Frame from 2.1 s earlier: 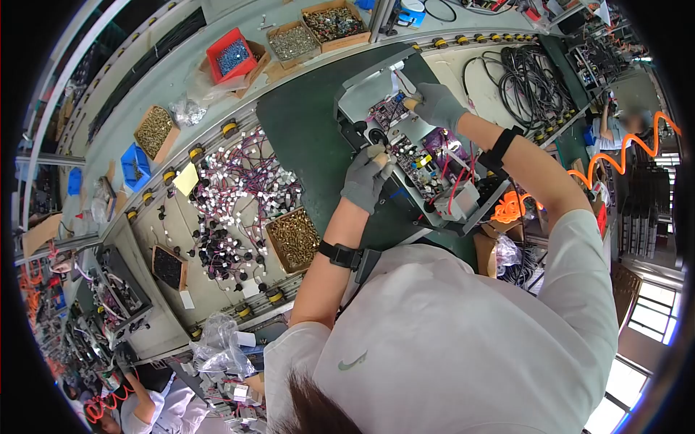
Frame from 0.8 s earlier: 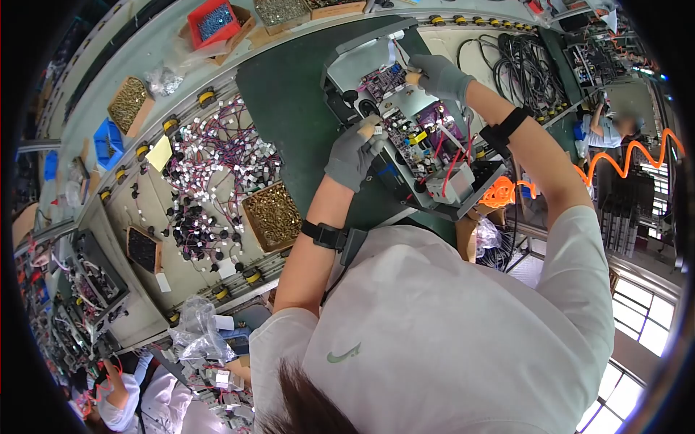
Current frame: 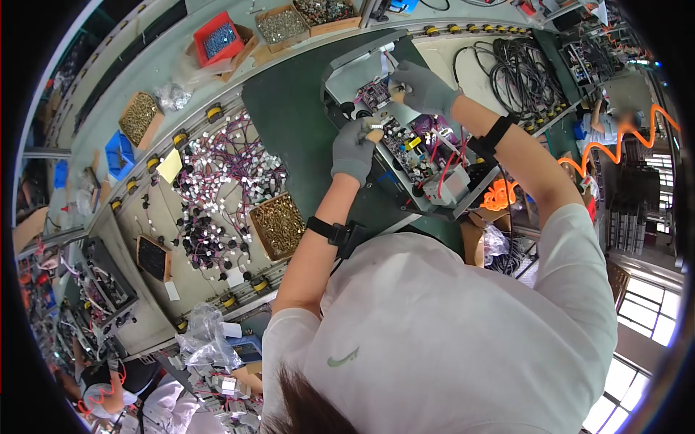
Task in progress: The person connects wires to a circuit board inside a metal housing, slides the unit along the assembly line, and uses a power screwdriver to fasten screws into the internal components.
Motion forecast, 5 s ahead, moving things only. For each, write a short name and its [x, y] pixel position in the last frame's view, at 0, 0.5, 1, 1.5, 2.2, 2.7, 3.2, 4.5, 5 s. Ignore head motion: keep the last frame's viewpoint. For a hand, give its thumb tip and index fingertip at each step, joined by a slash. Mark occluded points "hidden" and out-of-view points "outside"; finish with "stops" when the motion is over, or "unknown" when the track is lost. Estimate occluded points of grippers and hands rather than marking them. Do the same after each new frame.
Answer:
left hand: [382, 137]/[379, 122] [367, 105]/[358, 97] [365, 116]/[370, 104] [363, 103]/[359, 95] [360, 107]/[361, 97] [372, 102]/[381, 95] [372, 93]/[371, 82] [381, 109]/[371, 94] [385, 125]/[386, 115]
right hand: [397, 95]/[396, 88] [438, 129]/[420, 104] [456, 149]/[451, 139] [458, 149]/[452, 141] [459, 150]/[454, 141] [457, 150]/[455, 145] [457, 149]/[456, 147] [450, 156]/[452, 149] [443, 122]/[433, 97]

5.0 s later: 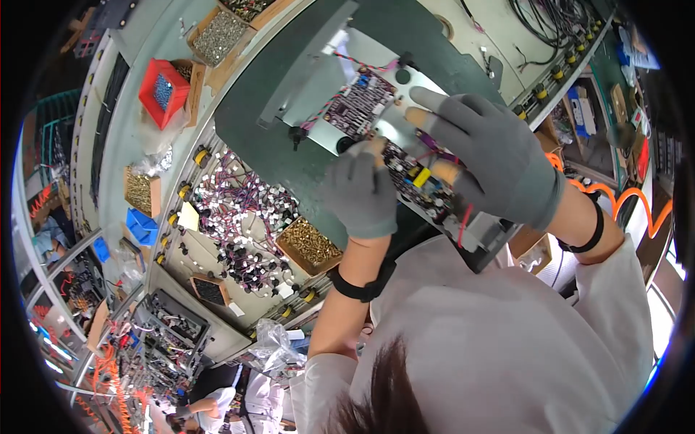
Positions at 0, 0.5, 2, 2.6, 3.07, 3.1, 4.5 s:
open metal housing with circuit boards: [396, 146] [396, 146] [396, 146] [410, 133] [394, 126] [395, 126] [460, 88]
green work pallet: [347, 125] [347, 125] [347, 125] [371, 121] [360, 118] [360, 118] [413, 90]
left hand: [372, 163]/[369, 151] [382, 168]/[378, 156] [355, 195]/[347, 183] [384, 205]/[383, 183] [350, 158]/[350, 150] [349, 156]/[351, 149] [254, 249]/[248, 247]
right hand: [452, 161]/[429, 124] [378, 134]/[382, 120] [412, 150]/[399, 111] [513, 215]/[551, 173] [506, 224]/[552, 177] [507, 224]/[553, 177] [554, 162]/[562, 126]

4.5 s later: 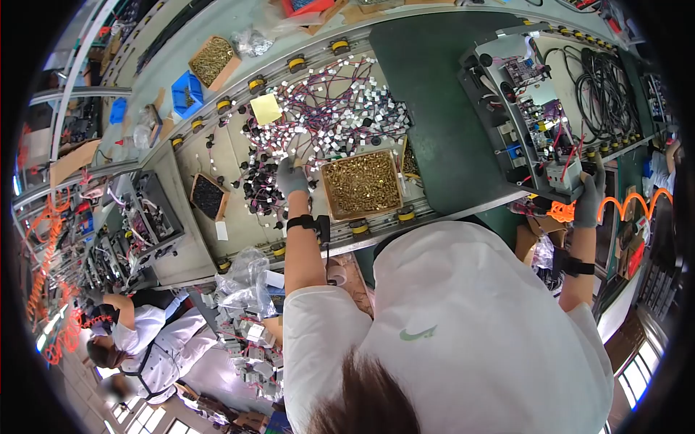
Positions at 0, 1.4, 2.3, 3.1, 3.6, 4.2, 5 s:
open metal housing with circuit boards: [530, 114] [534, 121] [534, 120] [530, 122] [531, 120] [522, 115] [462, 122]
green work pallet: [483, 114] [483, 123] [481, 121] [480, 119] [480, 119] [462, 119] [395, 144]
short wire harness with white connectors: hidden hidden hidden hidden hidden [339, 143] [494, 190]
short red and blue wire harness with white connectors: hidden hidden hidden hidden hidden [341, 150] [478, 182]
left hand: [296, 164]/[290, 160] [378, 114]/[374, 107] [306, 142]/[312, 141] [285, 147]/[276, 145] [293, 146]/[283, 143] [344, 141]/[346, 132] [506, 211]/[496, 164]
right hand: [585, 174]/[593, 155] [587, 174]/[594, 155] [587, 173]/[594, 156] [586, 174]/[594, 157] [587, 174]/[595, 157] [576, 179]/[581, 169] [506, 209]/[501, 189]

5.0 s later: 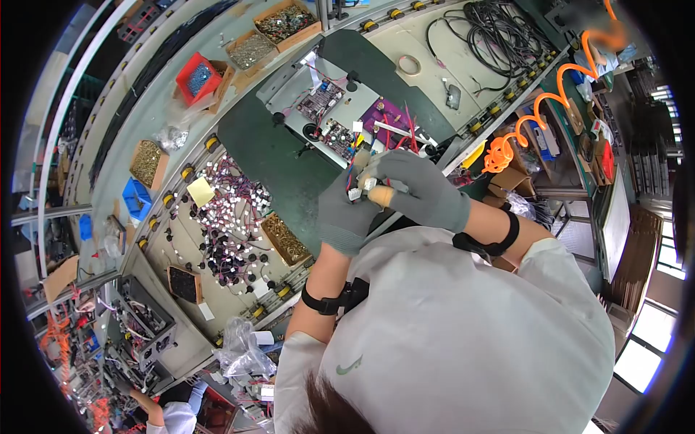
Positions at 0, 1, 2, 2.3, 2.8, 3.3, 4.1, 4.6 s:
open metal housing with circuit boards: [353, 122] [353, 122] [342, 152] stops
short wire harness with white connectors: [367, 178] [364, 164] [381, 165] [388, 163] [384, 163] [383, 165] [380, 163] [377, 163]
short red and blue wire harness with white connectors: [352, 179] [317, 204] [318, 176] [319, 177] [318, 176] [316, 177] stops
left hand: [390, 189]/[365, 155] [333, 199]/[327, 191] [330, 173]/[328, 173] [330, 175]/[329, 176] [330, 174]/[325, 174] [330, 174]/[325, 177] [331, 175]/[325, 176] [329, 172]/[322, 172]
right hand: [383, 188]/[369, 173] [357, 181]/[363, 171] [382, 162]/[393, 156] [390, 157]/[396, 152] [387, 159]/[395, 156] [384, 162]/[393, 157] [386, 154]/[383, 147] [384, 156]/[380, 151]

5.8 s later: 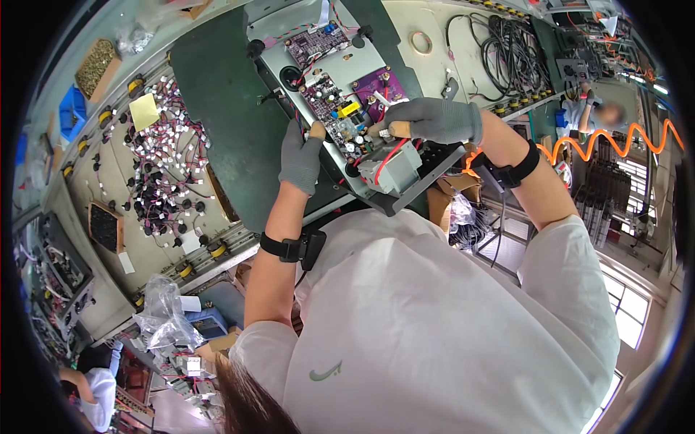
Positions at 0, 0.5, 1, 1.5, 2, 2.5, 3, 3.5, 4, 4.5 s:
short wire harness with white connectors: [383, 131] [377, 132] [372, 137] [368, 137] [369, 133] [348, 96] [321, 82] [305, 117] [329, 161] [322, 66]
short red and blue wire harness with white connectors: [301, 123] [301, 123] [302, 121] [304, 121] [304, 120] [300, 120] [253, 161] [315, 158] [289, 161] [248, 211]
left hand: [320, 125]/[301, 121] [319, 126]/[302, 121] [321, 125]/[307, 120] [324, 124]/[308, 120] [324, 124]/[303, 120] [323, 125]/[304, 122] [269, 170]/[263, 155] [336, 180]/[334, 148] [338, 168]/[298, 117] [237, 199]/[232, 168]
right hand: [394, 131]/[382, 133] [393, 132]/[394, 124] [387, 133]/[384, 130] [381, 134]/[380, 129] [385, 124]/[377, 120] [363, 101]/[363, 90] [339, 100]/[325, 83] [318, 133]/[299, 134] [334, 175]/[320, 153] [326, 82]/[324, 76]

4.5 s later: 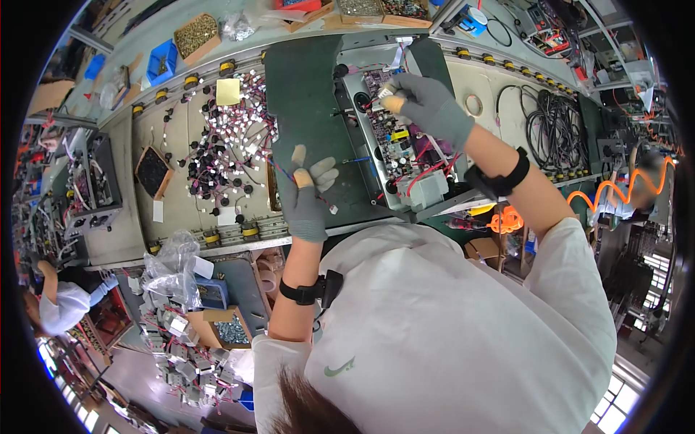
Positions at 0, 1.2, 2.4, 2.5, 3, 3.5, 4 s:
short wire harness with white connectors: [389, 92] [376, 99] [391, 92] stops
short red and blue wire harness with white connectors: [302, 184] [273, 208] stops
left hand: [299, 169]/[300, 150] [281, 201]/[287, 188] [274, 209]/[280, 197] stops
right hand: [389, 104]/[388, 101] [378, 97]/[376, 98] [401, 83]/[395, 79] [405, 81]/[393, 76] [397, 88]/[400, 83] stops

